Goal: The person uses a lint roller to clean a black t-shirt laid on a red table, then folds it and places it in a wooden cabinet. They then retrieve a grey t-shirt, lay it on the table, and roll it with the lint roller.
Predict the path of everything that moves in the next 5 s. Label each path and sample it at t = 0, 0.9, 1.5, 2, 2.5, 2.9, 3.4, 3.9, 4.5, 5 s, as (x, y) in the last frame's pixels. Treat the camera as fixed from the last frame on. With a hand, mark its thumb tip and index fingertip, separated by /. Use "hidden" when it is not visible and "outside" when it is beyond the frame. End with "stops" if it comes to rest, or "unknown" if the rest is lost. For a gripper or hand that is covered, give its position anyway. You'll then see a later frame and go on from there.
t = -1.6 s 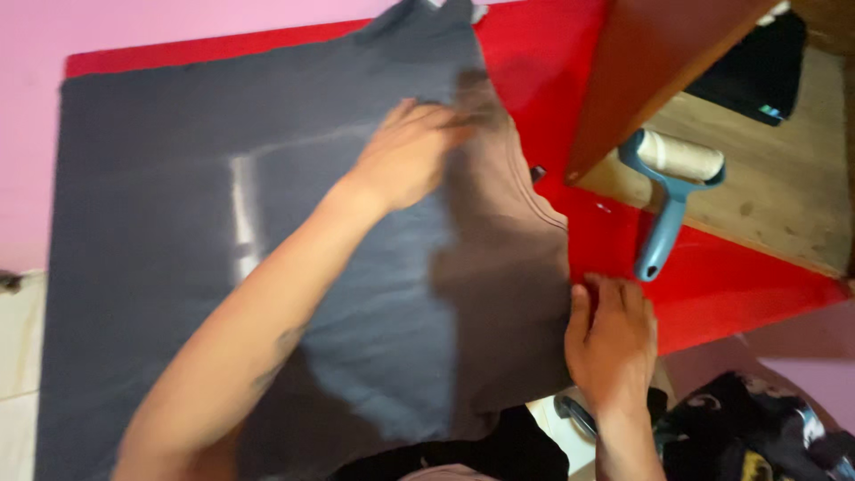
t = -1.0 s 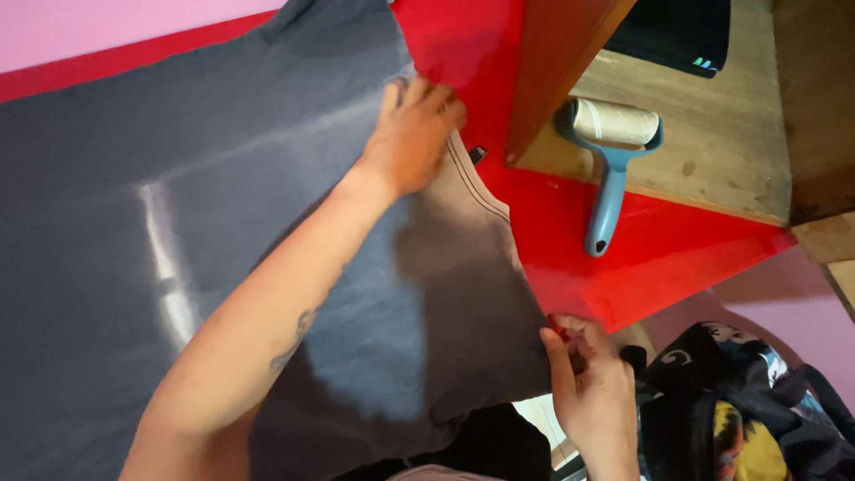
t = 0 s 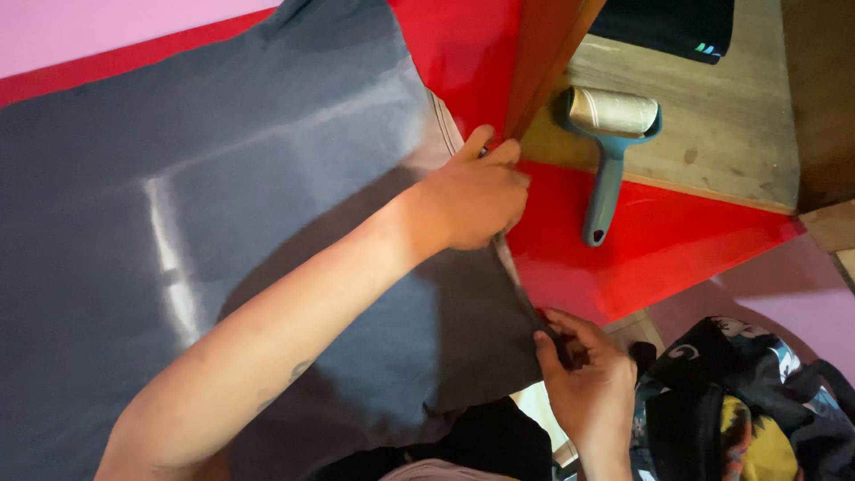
grey t-shirt: (254, 240) (238, 240) (243, 246) (236, 235) (244, 227) (218, 218) (203, 262) stops
blue lint roller: (612, 140) (612, 140) (612, 140) (612, 140) (612, 140) (612, 140) (612, 140) (612, 140) (610, 169) (479, 276)
left hand: (485, 223)/(493, 227) (461, 208)/(475, 159) (374, 19)/(390, 10) (386, 27)/(412, 8) (393, 7)/(411, 11) (391, 41)/(405, 2) (294, 96)/(264, 40) (322, 112)/(311, 57) (472, 270)/(464, 203) (484, 444)/(477, 359)
right hand: (540, 335)/(554, 311) (490, 324)/(522, 262) (438, 87)/(449, 91) (436, 84)/(455, 88) (438, 81)/(449, 65) (378, 119)/(387, 49) (333, 140)/(364, 71) (389, 141)/(407, 104) (616, 221)/(642, 172) (506, 313)/(500, 261)

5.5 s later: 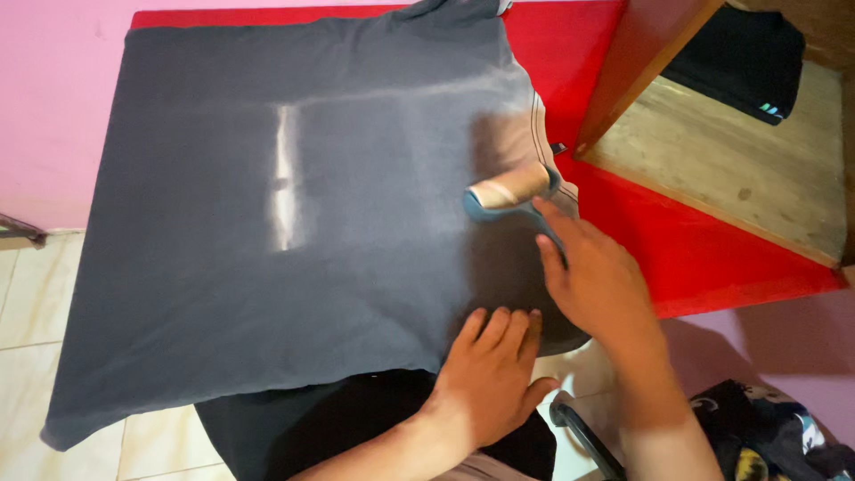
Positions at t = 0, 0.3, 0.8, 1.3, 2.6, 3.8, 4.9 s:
blue lint roller: (524, 203) (562, 262) (573, 227) (494, 266) (579, 256) (546, 238) (577, 240)
left hand: (557, 383)/(535, 311) (554, 384)/(542, 305) (548, 389)/(525, 310) (457, 407)/(430, 336) (537, 414)/(535, 342) (580, 393)/(582, 322) (591, 370)/(580, 294)
right hand: (541, 237)/(541, 197) (590, 296)/(588, 258) (614, 254)/(596, 214) (524, 276)/(508, 248) (629, 272)/(618, 246) (568, 248)/(563, 221) (612, 247)/(607, 227)

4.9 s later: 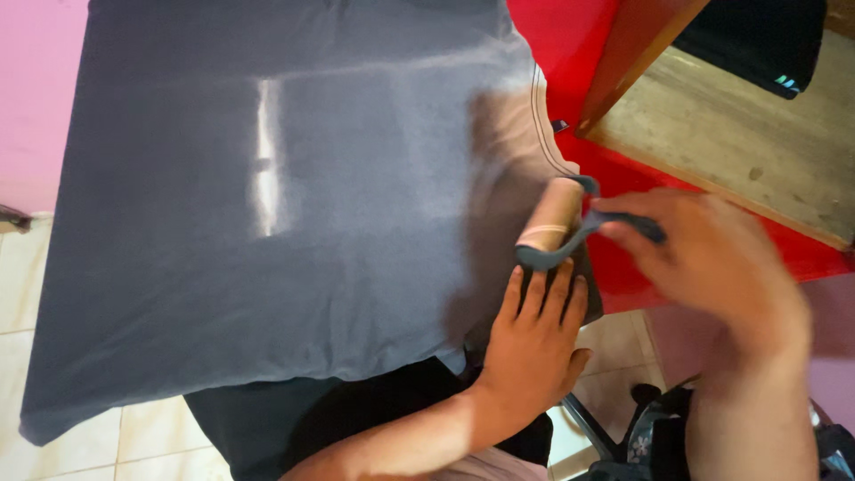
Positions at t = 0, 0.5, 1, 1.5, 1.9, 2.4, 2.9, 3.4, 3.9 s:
blue lint roller: (577, 222) (614, 217) (537, 237) (456, 234) (465, 269) (373, 304) (427, 218) (494, 209) (211, 329)
left hand: (590, 357)/(581, 279) (539, 335)/(534, 291) (438, 241)/(435, 185) (293, 247)/(285, 193) (201, 277)/(176, 224) (180, 303)/(158, 253) (200, 325)/(161, 273) (201, 327)/(161, 273) (0, 352)/outside
right hand: (614, 230)/(609, 209) (662, 236)/(651, 203) (561, 241)/(551, 208) (490, 243)/(468, 207) (480, 271)/(468, 234) (405, 315)/(373, 277) (451, 229)/(467, 210) (521, 231)/(533, 197) (258, 337)/(240, 298)

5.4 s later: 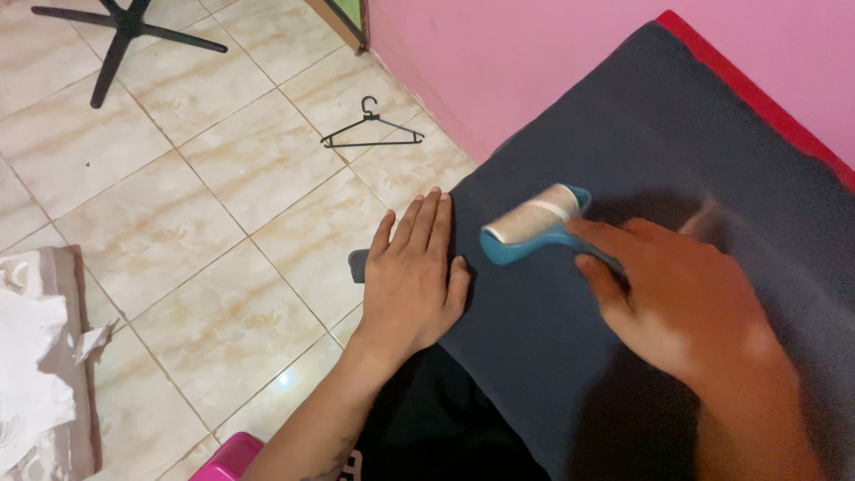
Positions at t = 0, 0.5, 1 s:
blue lint roller: (548, 228) (556, 225) (619, 227)
left hand: (458, 262)/(440, 193) (460, 264)/(434, 195) (490, 235)/(467, 167)
right hand: (577, 259)/(572, 214) (590, 250)/(581, 212) (675, 253)/(659, 214)

